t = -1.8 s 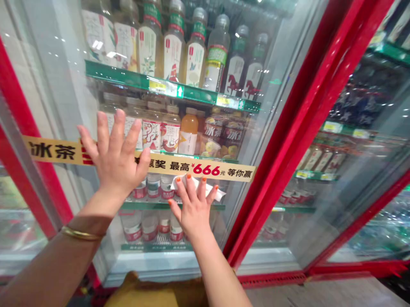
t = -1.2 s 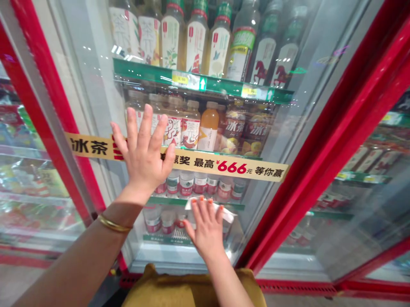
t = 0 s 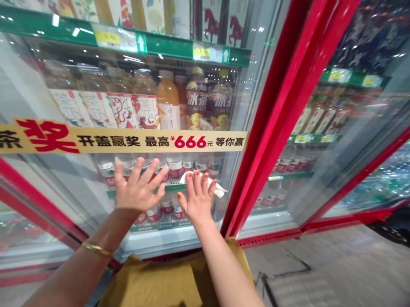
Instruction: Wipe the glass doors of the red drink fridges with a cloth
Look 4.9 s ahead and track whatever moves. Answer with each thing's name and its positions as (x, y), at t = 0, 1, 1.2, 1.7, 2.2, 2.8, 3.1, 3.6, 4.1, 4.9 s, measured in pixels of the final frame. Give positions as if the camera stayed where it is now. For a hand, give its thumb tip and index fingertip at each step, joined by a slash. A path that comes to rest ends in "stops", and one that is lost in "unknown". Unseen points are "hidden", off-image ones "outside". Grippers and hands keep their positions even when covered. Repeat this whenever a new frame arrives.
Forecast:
white wiping cloth: (202, 183) (192, 191) (222, 170) (179, 164) (139, 156) (160, 177) (212, 159) (210, 171) (190, 182) (214, 187)
left hand: (164, 185)/(169, 170) (156, 181)/(154, 167) (154, 182)/(137, 166) (127, 193)/(95, 182) (122, 200)/(83, 195) (124, 200)/(103, 190) (134, 185)/(118, 173) (153, 173)/(139, 154) stops
right hand: (182, 193)/(188, 175) (171, 203)/(169, 185) (196, 176)/(211, 159) (151, 183)/(145, 160) (122, 176)/(94, 156) (141, 199)/(124, 185) (187, 172)/(188, 152) (188, 183)/(195, 163) (174, 193)/(171, 174) (196, 194)/(197, 178)

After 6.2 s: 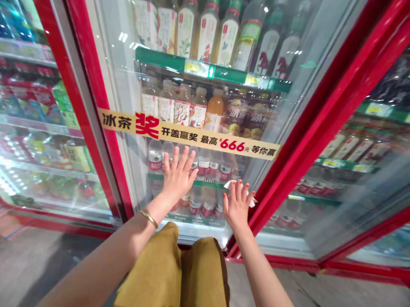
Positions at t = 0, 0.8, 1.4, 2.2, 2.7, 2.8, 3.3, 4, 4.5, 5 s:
white wiping cloth: (240, 192) (247, 184) (248, 190) (227, 190) (233, 188) (247, 174) (249, 166) (213, 176) (216, 181) (209, 181)
left hand: (196, 168)/(194, 150) (187, 169)/(191, 155) unknown
right hand: (225, 193)/(231, 179) (232, 180)/(250, 172) (228, 184)/(248, 178) (213, 190)/(219, 175) (217, 188)/(229, 175) (228, 175)/(245, 164) (227, 169)/(243, 156) (191, 184)/(197, 166) (195, 186)/(203, 169) (190, 186)/(194, 170)

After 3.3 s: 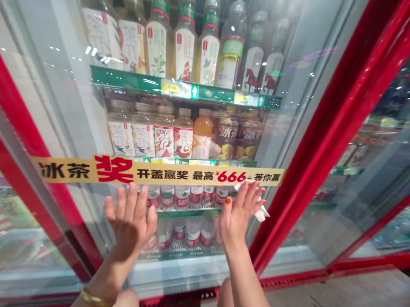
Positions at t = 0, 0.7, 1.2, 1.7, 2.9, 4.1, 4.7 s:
white wiping cloth: (252, 199) (210, 214) (215, 218) (207, 221) (212, 205) (160, 208) (147, 194)
left hand: (152, 207)/(142, 193) (153, 207)/(150, 194) (161, 206)/(160, 193) (152, 211)/(150, 198) (134, 218)/(125, 204) (130, 231)/(109, 225) (137, 238)/(106, 233)
right hand: (226, 203)/(244, 188) (184, 229)/(190, 206) (190, 230)/(197, 208) (184, 230)/(186, 212) (189, 208)/(201, 192) (136, 227)/(121, 209) (122, 216)/(102, 198)

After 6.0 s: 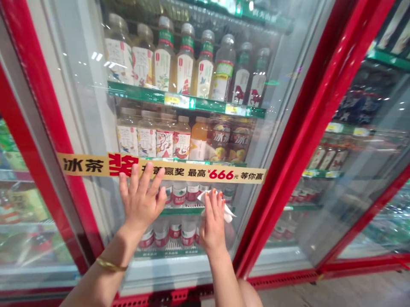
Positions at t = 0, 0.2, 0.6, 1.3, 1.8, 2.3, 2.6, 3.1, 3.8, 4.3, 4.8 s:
white wiping cloth: (217, 204) (227, 201) (217, 207) (245, 166) (244, 146) (229, 131) (255, 153) (251, 106) outside outside outside
left hand: (163, 188)/(162, 171) (163, 188)/(163, 171) (163, 189)/(162, 172) (163, 188)/(161, 173) (163, 188)/(161, 173) (163, 188)/(162, 171) (159, 183)/(162, 165) (168, 132)/(170, 99) outside outside outside
right hand: (207, 219)/(205, 197) (226, 207)/(234, 195) (202, 221)/(218, 208) (216, 181)/(237, 164) (218, 165)/(235, 141) (201, 155)/(213, 126) (222, 160)/(239, 135) (212, 133)/(224, 99) (255, 22)/outside outside outside

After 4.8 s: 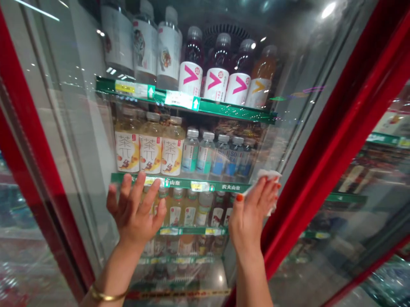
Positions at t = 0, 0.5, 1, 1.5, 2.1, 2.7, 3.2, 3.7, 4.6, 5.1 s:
white wiping cloth: (264, 188) (242, 192) (186, 171) (148, 173) (124, 204) (236, 201) (249, 200) (245, 189) (238, 193) (233, 190)
left hand: (161, 199)/(159, 185) (148, 206)/(134, 191) (125, 211)/(104, 192) (112, 223)/(76, 202) (94, 244)/(68, 210) (126, 214)/(115, 199) (174, 197)/(170, 176) (173, 202)/(167, 179) (167, 199)/(168, 181) (157, 201)/(165, 185)
right hand: (228, 200)/(254, 183) (211, 202)/(232, 185) (161, 196)/(160, 170) (131, 201)/(120, 176) (111, 226)/(96, 205) (218, 210)/(231, 194) (229, 212)/(244, 196) (221, 206)/(240, 186) (212, 207)/(233, 189) (210, 203)/(223, 185)

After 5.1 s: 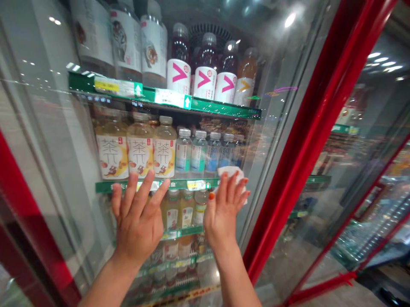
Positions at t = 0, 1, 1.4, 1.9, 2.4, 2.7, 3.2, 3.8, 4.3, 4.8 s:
white wiping cloth: (231, 182) (146, 193) (116, 171) (127, 177) (197, 184) (236, 189) (238, 208) (242, 194) (243, 193) (245, 190)
left hand: (156, 203)/(167, 185) (123, 226)/(76, 205) (112, 246)/(44, 225) (121, 225)/(74, 202) (134, 208)/(97, 193) (131, 212)/(105, 185) (133, 210)/(99, 191) (135, 210)/(114, 188) (173, 206)/(171, 189) (210, 200)/(215, 180)
right hand: (210, 198)/(222, 178) (133, 224)/(115, 201) (105, 213)/(77, 187) (115, 205)/(84, 185) (177, 203)/(184, 180) (216, 208)/(235, 189) (215, 218)/(234, 200) (217, 205)/(236, 187) (220, 205)/(236, 187) (225, 202)/(237, 184)

